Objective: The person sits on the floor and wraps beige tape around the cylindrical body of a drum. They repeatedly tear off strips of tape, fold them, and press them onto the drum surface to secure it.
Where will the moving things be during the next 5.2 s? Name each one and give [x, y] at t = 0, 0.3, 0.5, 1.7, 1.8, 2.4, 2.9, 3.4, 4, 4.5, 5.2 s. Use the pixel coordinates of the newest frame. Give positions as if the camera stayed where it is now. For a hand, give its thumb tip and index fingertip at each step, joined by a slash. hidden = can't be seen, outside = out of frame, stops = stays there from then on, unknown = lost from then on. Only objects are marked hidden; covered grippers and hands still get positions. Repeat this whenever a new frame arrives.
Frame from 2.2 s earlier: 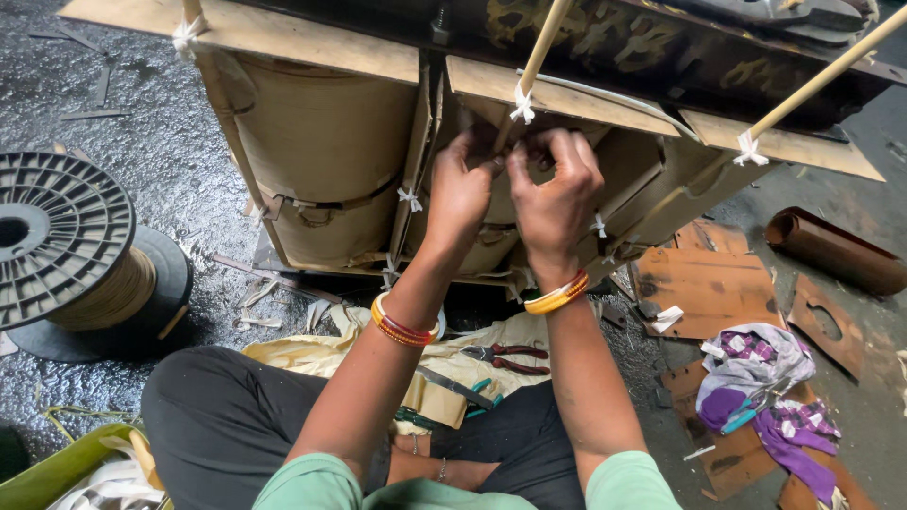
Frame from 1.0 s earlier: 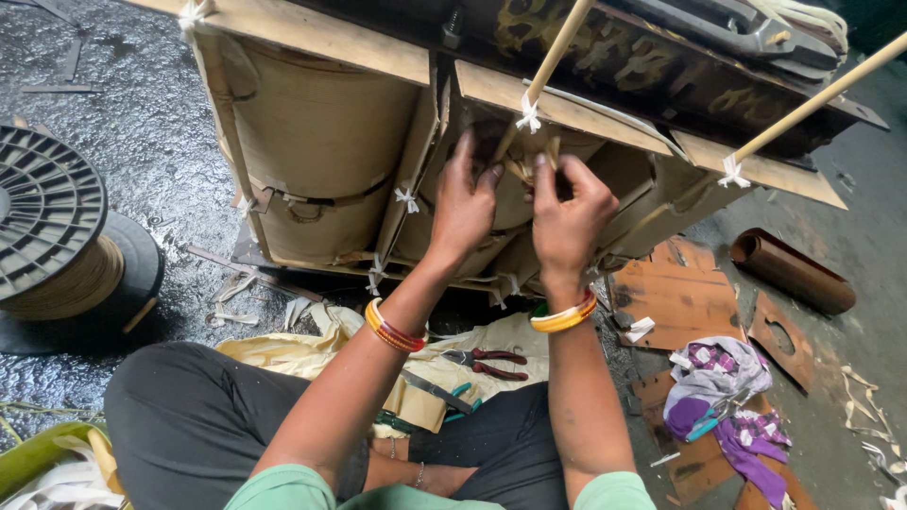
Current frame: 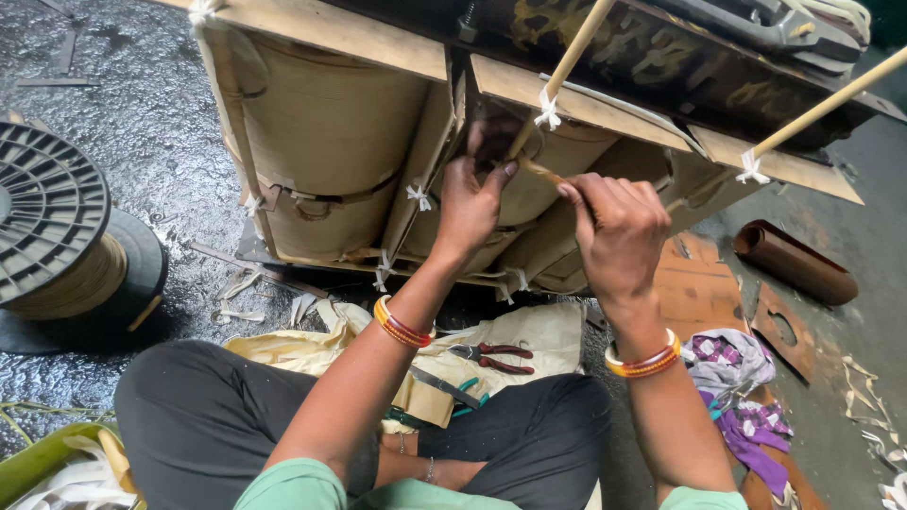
beige paper tape strip: [544, 174] [546, 182] [549, 200] [455, 150] [453, 152] [469, 135] [503, 154] [506, 154] [507, 148] [509, 155] [527, 167]
left hand: [515, 162]/[508, 125] [515, 163]/[504, 124] [514, 162]/[496, 121] [485, 165]/[485, 150] [487, 165]/[484, 149] [462, 175]/[477, 174] [504, 168]/[504, 144] [503, 160]/[501, 138] [500, 159]/[490, 134] [506, 162]/[503, 136] [503, 171]/[484, 133]
right hand: [564, 190]/[574, 190] [543, 213]/[570, 188] [567, 222]/[573, 218] [507, 152]/[530, 151] [501, 159]/[526, 162] [497, 146]/[527, 145] [515, 155]/[517, 149] [526, 183]/[537, 164] [528, 168]/[536, 137] [536, 162]/[536, 139] [528, 178]/[538, 194]

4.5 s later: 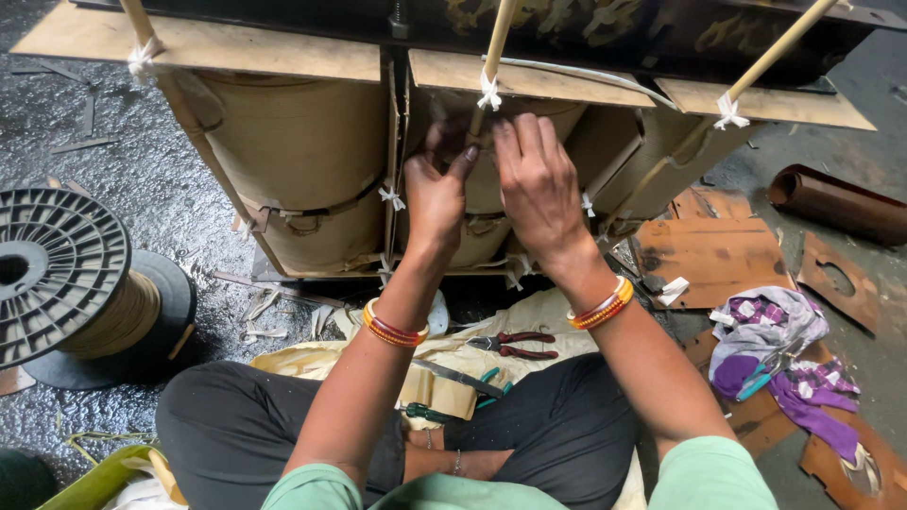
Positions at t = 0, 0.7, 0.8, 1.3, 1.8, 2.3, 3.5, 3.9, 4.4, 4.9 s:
beige paper tape strip: [479, 142] [495, 151] [488, 149] [437, 129] [443, 129] [452, 134] [489, 149] [487, 142] [478, 144] [475, 139]
left hand: [479, 149]/[472, 124] [477, 159]/[453, 125] [476, 158]/[467, 145] [443, 146]/[437, 164] [446, 133]/[440, 129] [465, 147]/[451, 128] [461, 130]/[450, 110] [464, 122]/[483, 137] [475, 153]/[480, 127] [479, 170]/[475, 173]
right hand: [505, 145]/[500, 121] [491, 162]/[507, 176] [471, 149]/[490, 165] [494, 268]/[511, 243] [406, 328]/[400, 316] [422, 339]/[416, 338] [514, 191]/[500, 179] [527, 164]/[492, 143] [525, 157]/[502, 151] [476, 155]/[483, 144]

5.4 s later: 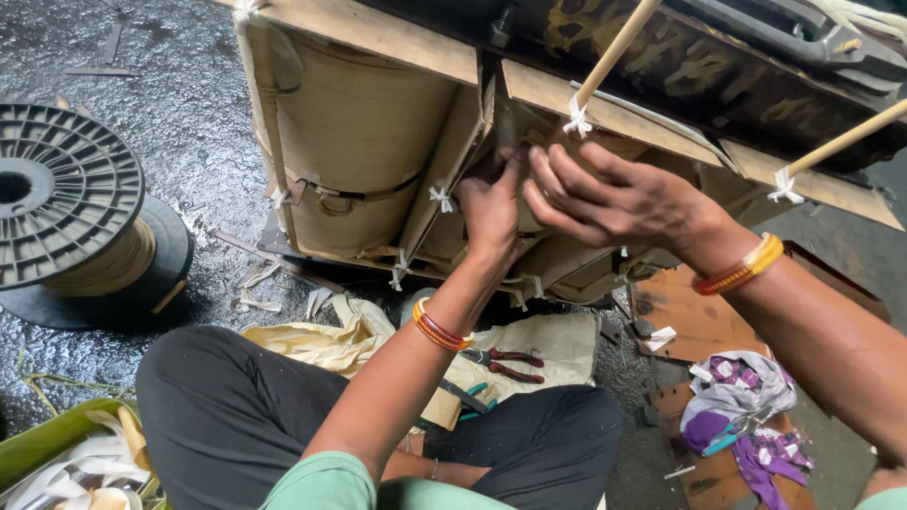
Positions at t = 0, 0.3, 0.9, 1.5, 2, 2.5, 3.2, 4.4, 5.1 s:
beige paper tape strip: [530, 153] [532, 157] [530, 168] [529, 178] hidden hidden hidden hidden hidden
long beige paper tape strip: hidden hidden hidden hidden outside outside outside [521, 402] [620, 393]
left hand: [517, 159]/[522, 158] [517, 154]/[526, 156] [526, 161]/[525, 158] [510, 166]/[505, 191] [226, 443]/[216, 415] outside outside [438, 431]/[458, 399] [497, 364]/[497, 358]
right hand: [557, 186]/[537, 176] [566, 176]/[552, 172] [550, 175]/[529, 149] [543, 185]/[565, 171] [161, 506]/[107, 504] outside [316, 423]/[307, 418] [550, 425]/[550, 403] [642, 459]/[640, 449]

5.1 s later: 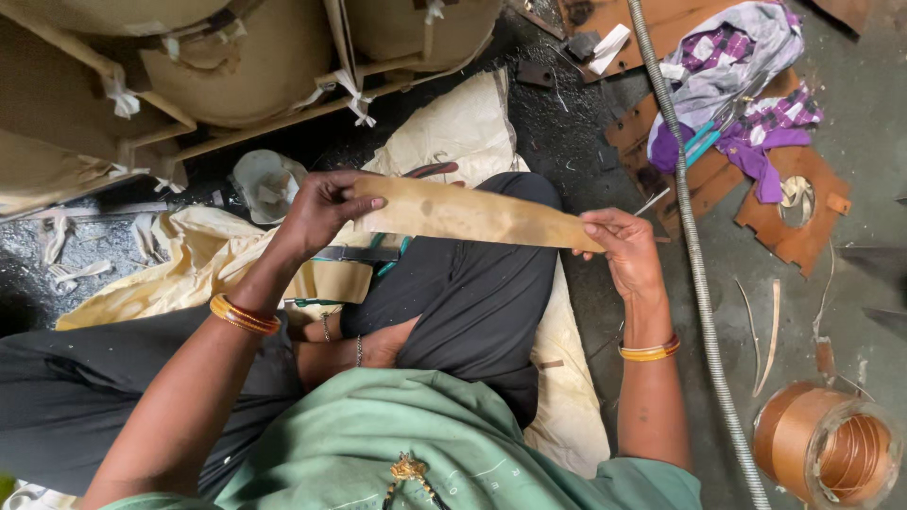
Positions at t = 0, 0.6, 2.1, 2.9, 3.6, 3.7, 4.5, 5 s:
long beige paper tape strip: [475, 215] [519, 241] [223, 376] [90, 404] [533, 332] [559, 309] [733, 103] outside
left hand: [380, 205]/[380, 197] [402, 256]/[424, 235] [241, 396]/[278, 383] [208, 256]/[225, 233] [465, 103]/[481, 75] [469, 94]/[480, 63] [491, 7]/outside outside
right hand: [586, 228]/[582, 218] [598, 261]/[592, 251] [294, 233]/[301, 202] [306, 202]/[301, 164] [550, 94]/[541, 85] [562, 93]/[549, 86] [499, 9]/outside outside

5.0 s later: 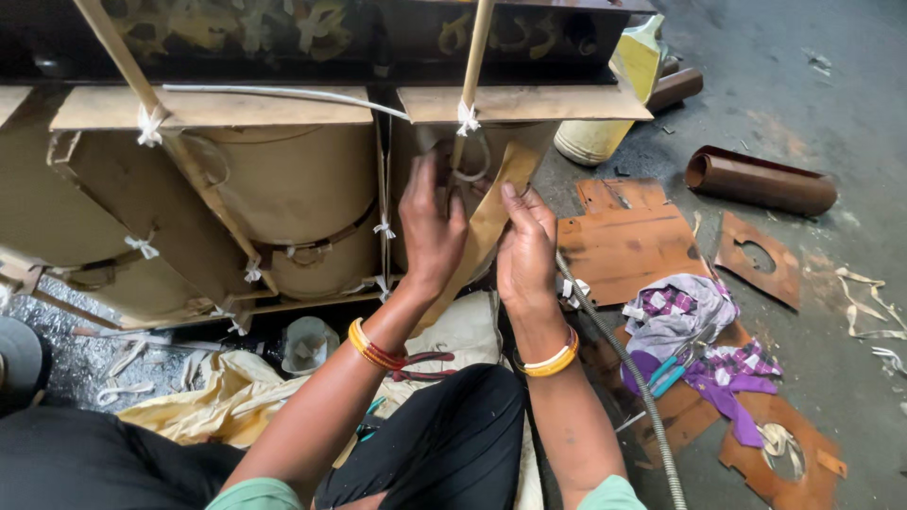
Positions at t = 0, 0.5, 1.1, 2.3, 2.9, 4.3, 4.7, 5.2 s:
long beige paper tape strip: [485, 229] [502, 225] [506, 250] [545, 268] [435, 295] [423, 156] [504, 206] [510, 213]
left hand: [452, 192]/[434, 148] [441, 195]/[431, 154] [442, 203]/[440, 198] [459, 212]/[465, 201] [458, 223]/[463, 204] [456, 190]/[450, 165] [468, 190]/[452, 162] [472, 177]/[454, 152]
right hand: [510, 186]/[497, 175] [499, 200]/[495, 196] [468, 209]/[472, 197] [423, 201]/[438, 208] [480, 214]/[467, 208] [486, 209]/[512, 189] [497, 220]/[519, 193] [505, 223]/[520, 212]

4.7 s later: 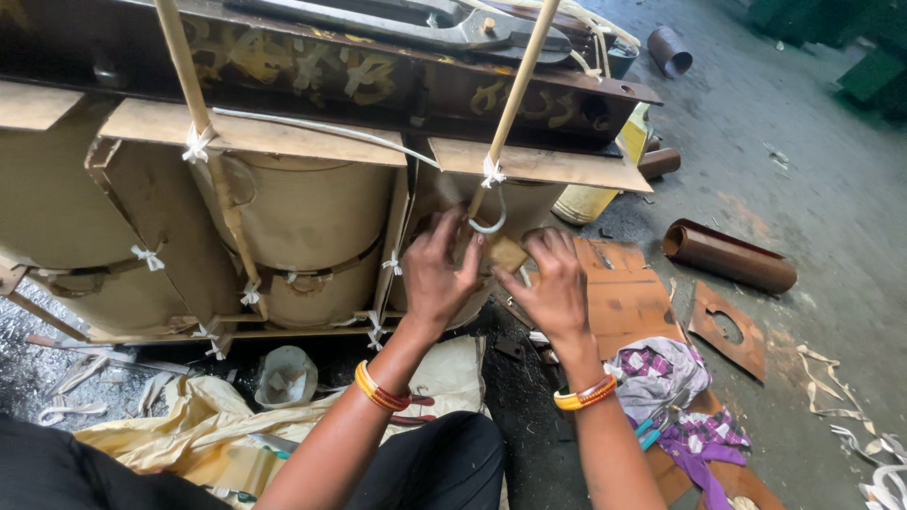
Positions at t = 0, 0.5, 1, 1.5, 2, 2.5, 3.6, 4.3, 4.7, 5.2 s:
long beige paper tape strip: [507, 255] [513, 262] [499, 263] [451, 314] [434, 306] [423, 250] [425, 179] [432, 175] [450, 178] [495, 227]
left hand: [475, 237]/[463, 209] [480, 225]/[466, 200] [475, 231]/[470, 209] [467, 250]/[463, 222] [464, 254]/[460, 246] [460, 231]/[464, 218] [483, 221]/[483, 204] [482, 220]/[490, 198] [482, 218]/[484, 197] [484, 220]/[480, 198]
right hand: [499, 268]/[522, 245] [507, 271]/[522, 263] [499, 276]/[511, 272] [436, 258]/[446, 251] [462, 232]/[487, 212] [472, 218]/[490, 216] [504, 227]/[522, 221] [507, 228]/[507, 199] [506, 231]/[516, 212] [506, 243]/[512, 225]

